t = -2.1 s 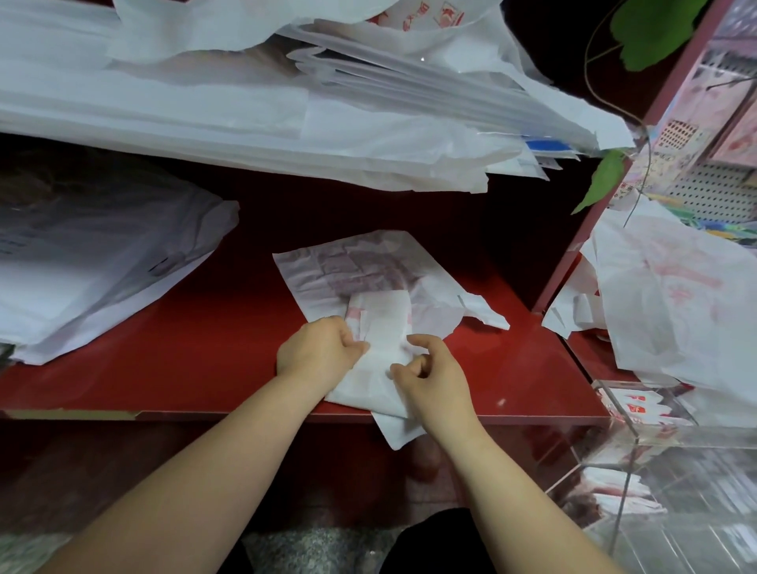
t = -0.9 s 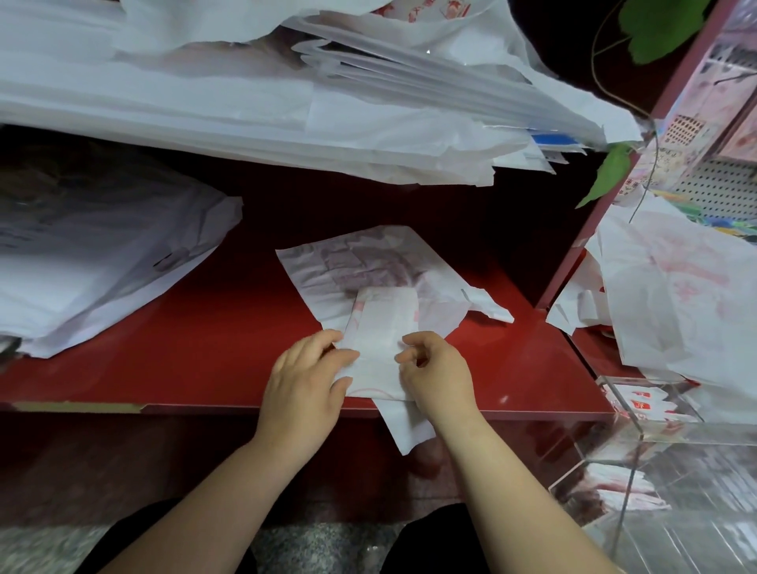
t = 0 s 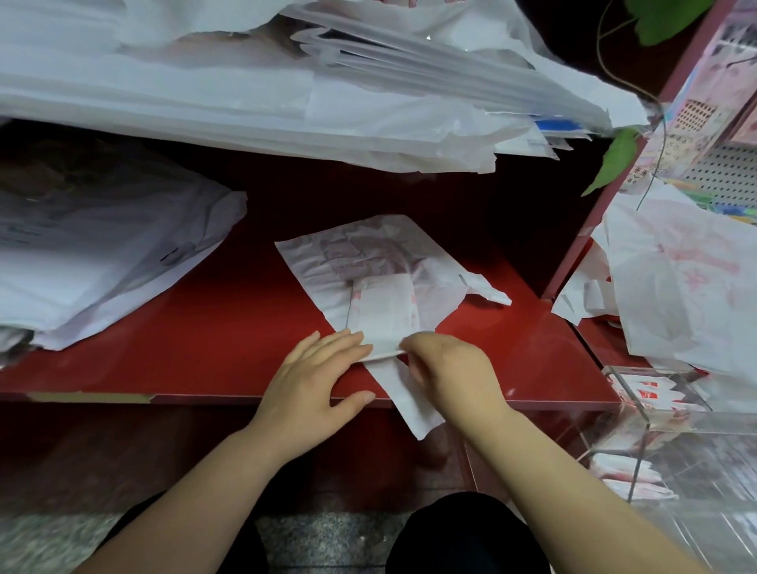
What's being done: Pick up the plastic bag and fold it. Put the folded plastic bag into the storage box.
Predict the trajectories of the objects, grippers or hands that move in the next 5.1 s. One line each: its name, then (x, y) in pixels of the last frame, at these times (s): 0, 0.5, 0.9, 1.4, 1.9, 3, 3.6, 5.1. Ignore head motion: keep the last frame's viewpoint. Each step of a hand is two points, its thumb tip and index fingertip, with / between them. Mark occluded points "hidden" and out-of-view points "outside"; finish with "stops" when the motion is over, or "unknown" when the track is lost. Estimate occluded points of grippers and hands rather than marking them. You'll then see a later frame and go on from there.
white plastic bag with faint red print: (382, 317) (358, 373) (360, 353) (356, 349) (368, 351) (367, 338) (605, 381) (700, 486)
left hand: (376, 388)/(373, 346) (316, 415)/(339, 401) (331, 362)/(330, 377) (335, 349)/(313, 328) (362, 345)/(357, 304) (345, 334)/(354, 329) (582, 365)/(571, 381) (664, 456)/(637, 396)
right hand: (405, 363)/(404, 362) (389, 438)/(378, 403) (395, 366)/(399, 379) (404, 345)/(406, 368) (400, 341)/(397, 332) (388, 337)/(370, 329) (621, 369)/(605, 365) (721, 476)/(695, 470)

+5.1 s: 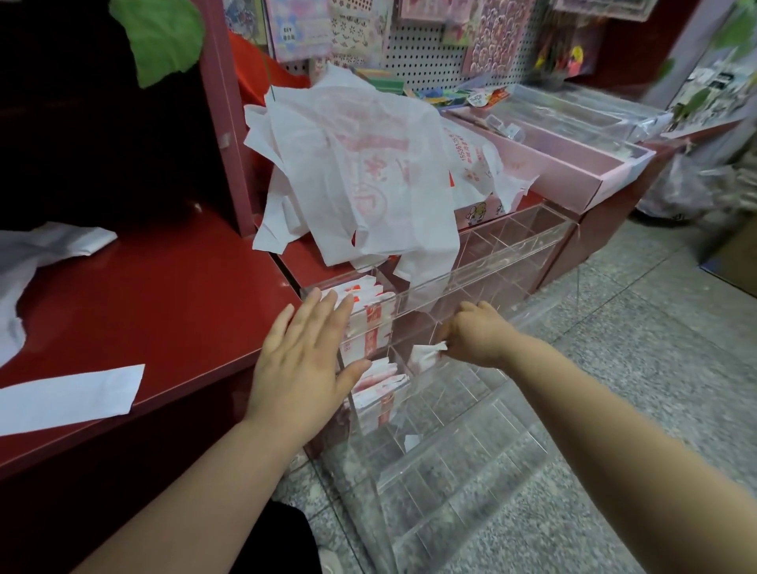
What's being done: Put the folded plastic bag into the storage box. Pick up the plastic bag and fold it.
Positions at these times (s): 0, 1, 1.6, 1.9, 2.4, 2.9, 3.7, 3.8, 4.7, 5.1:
white plastic bag with bold red logo: (24, 308) (24, 308) outside outside outside (56, 361) (74, 336) (76, 336) (65, 327) (34, 346)
left hand: (365, 357)/(340, 305) (119, 418)/(153, 394) outside outside outside outside outside outside outside outside
right hand: (438, 339)/(426, 342) (368, 301)/(355, 303) outside outside outside (7, 472)/outside (92, 331)/(77, 362) (90, 330)/(92, 355) outside outside

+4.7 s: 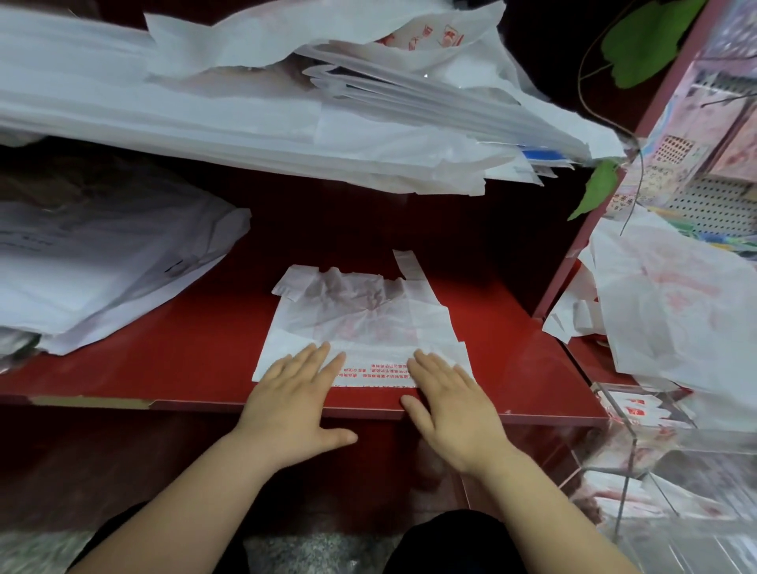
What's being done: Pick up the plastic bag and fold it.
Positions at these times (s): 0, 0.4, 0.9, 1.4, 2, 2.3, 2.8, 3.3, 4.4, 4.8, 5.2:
white plastic bag with bold red logo: (361, 328) (341, 336) (310, 356) (348, 352) (357, 332) (358, 332) (353, 339) (356, 337) (354, 325) (355, 340) (349, 327)
left hand: (364, 419)/(348, 330) (257, 470)/(271, 392) (356, 445)/(362, 434) (242, 376)/(241, 382) (339, 342)/(339, 306) (318, 371)/(313, 322) (292, 365)/(280, 366) (243, 312)/(236, 303) (406, 370)/(386, 322) (318, 359)/(290, 321) (399, 333)/(397, 310)
right hand: (391, 391)/(402, 354) (403, 402)/(410, 355) (376, 417)/(372, 416) (438, 407)/(421, 392) (450, 364)/(450, 360) (451, 363)/(445, 339) (454, 369)/(449, 339) (449, 366)/(453, 333) (422, 370)/(414, 330) (415, 364)/(425, 330) (446, 384)/(425, 337)

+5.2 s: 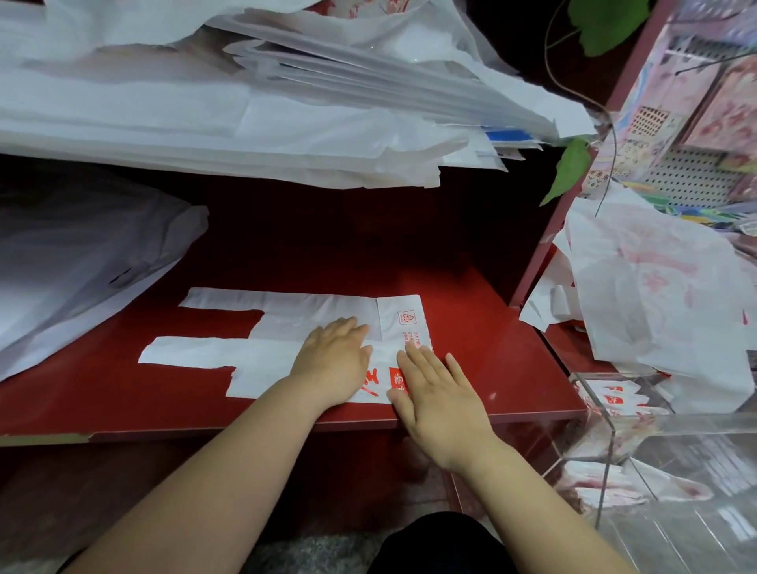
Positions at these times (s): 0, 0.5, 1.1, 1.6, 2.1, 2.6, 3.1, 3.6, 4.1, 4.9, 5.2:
white plastic bag with bold red logo: (307, 337) (320, 338) (319, 338) (320, 335) (316, 336) (333, 338) (316, 355) (293, 352) (306, 363) (312, 373) (334, 374)
left hand: (369, 335)/(366, 309) (379, 345)/(374, 311) (386, 350)/(367, 302) (390, 349)/(371, 304) (370, 370)/(361, 355) (363, 400)/(368, 398) (374, 389)/(361, 395) (410, 340)/(408, 303) (293, 345)/(282, 308) (210, 443)/(246, 418) (252, 442)/(282, 426)
right hand: (411, 398)/(396, 337) (425, 334)/(431, 321) (434, 344)/(434, 344) (418, 339)/(421, 343) (434, 359)/(432, 366) (419, 366)/(400, 353) (423, 395)/(417, 400) (412, 388)/(401, 380) (421, 386)/(407, 376) (343, 375)/(337, 348) (317, 428)/(317, 414)

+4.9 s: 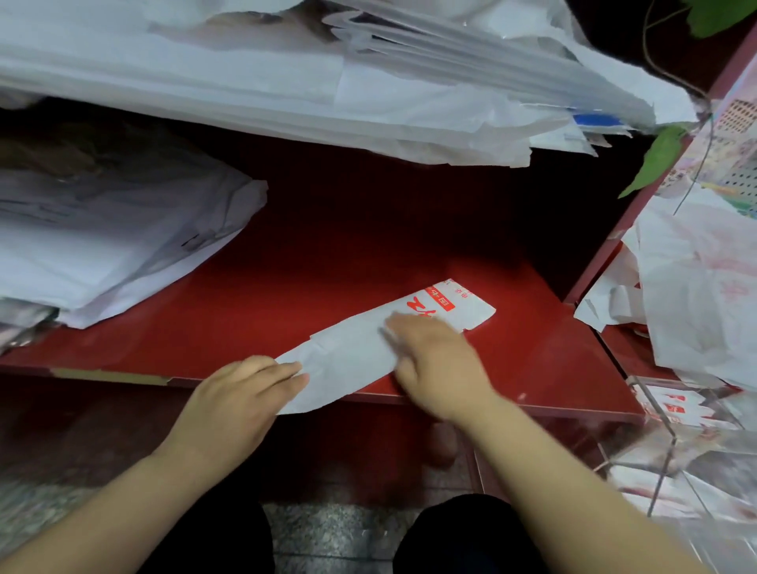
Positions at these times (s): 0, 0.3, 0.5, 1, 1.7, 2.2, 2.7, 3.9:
white plastic bag with bold red logo: (367, 346) (392, 348) (411, 335) (415, 335) (395, 343) (393, 337) (385, 333) (359, 358)
left hand: (274, 399)/(304, 381) (319, 400)/(344, 390) (379, 312)/(390, 276) (384, 343)/(369, 296) (376, 364)/(376, 307) (389, 414)/(387, 359) (372, 405)/(359, 368) (323, 401)/(345, 372)
right hand: (396, 351)/(390, 326) (371, 398)/(369, 386) (399, 379)/(392, 396) (438, 344)/(441, 345) (420, 330)/(438, 335) (404, 306)/(420, 306) (383, 404)/(385, 365) (395, 390)/(380, 380)

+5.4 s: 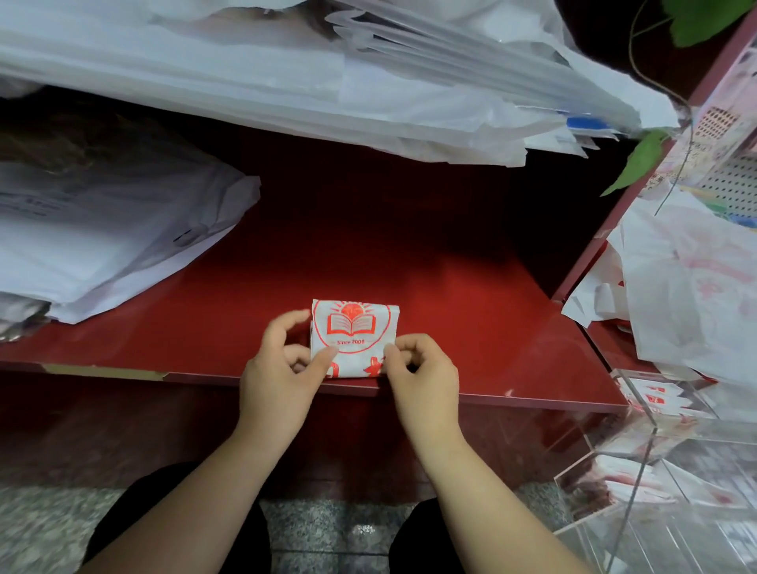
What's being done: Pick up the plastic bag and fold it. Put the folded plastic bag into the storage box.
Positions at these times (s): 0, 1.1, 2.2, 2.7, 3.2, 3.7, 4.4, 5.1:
white plastic bag with bold red logo: (352, 338) (346, 361) (756, 466) outside (697, 467) (685, 493) (704, 484) (704, 484)
crumpled white plastic bag: (693, 290) (693, 290) (693, 290) (693, 290) (693, 290) (693, 290) (693, 290) (718, 278)
left hand: (335, 347)/(319, 318) (346, 433)/(358, 327) (704, 461)/(687, 406) (681, 476)/(639, 411) (681, 477)/(637, 411) (677, 477)/(635, 411) (604, 385)/(580, 340) (527, 362)/(508, 293)
right hand: (388, 345)/(388, 355) (344, 387)/(359, 365) (749, 475)/(723, 463) (756, 488)/(746, 471) (720, 471)/(715, 482) (701, 489)/(660, 480) (724, 387)/outside (744, 351)/(710, 327)

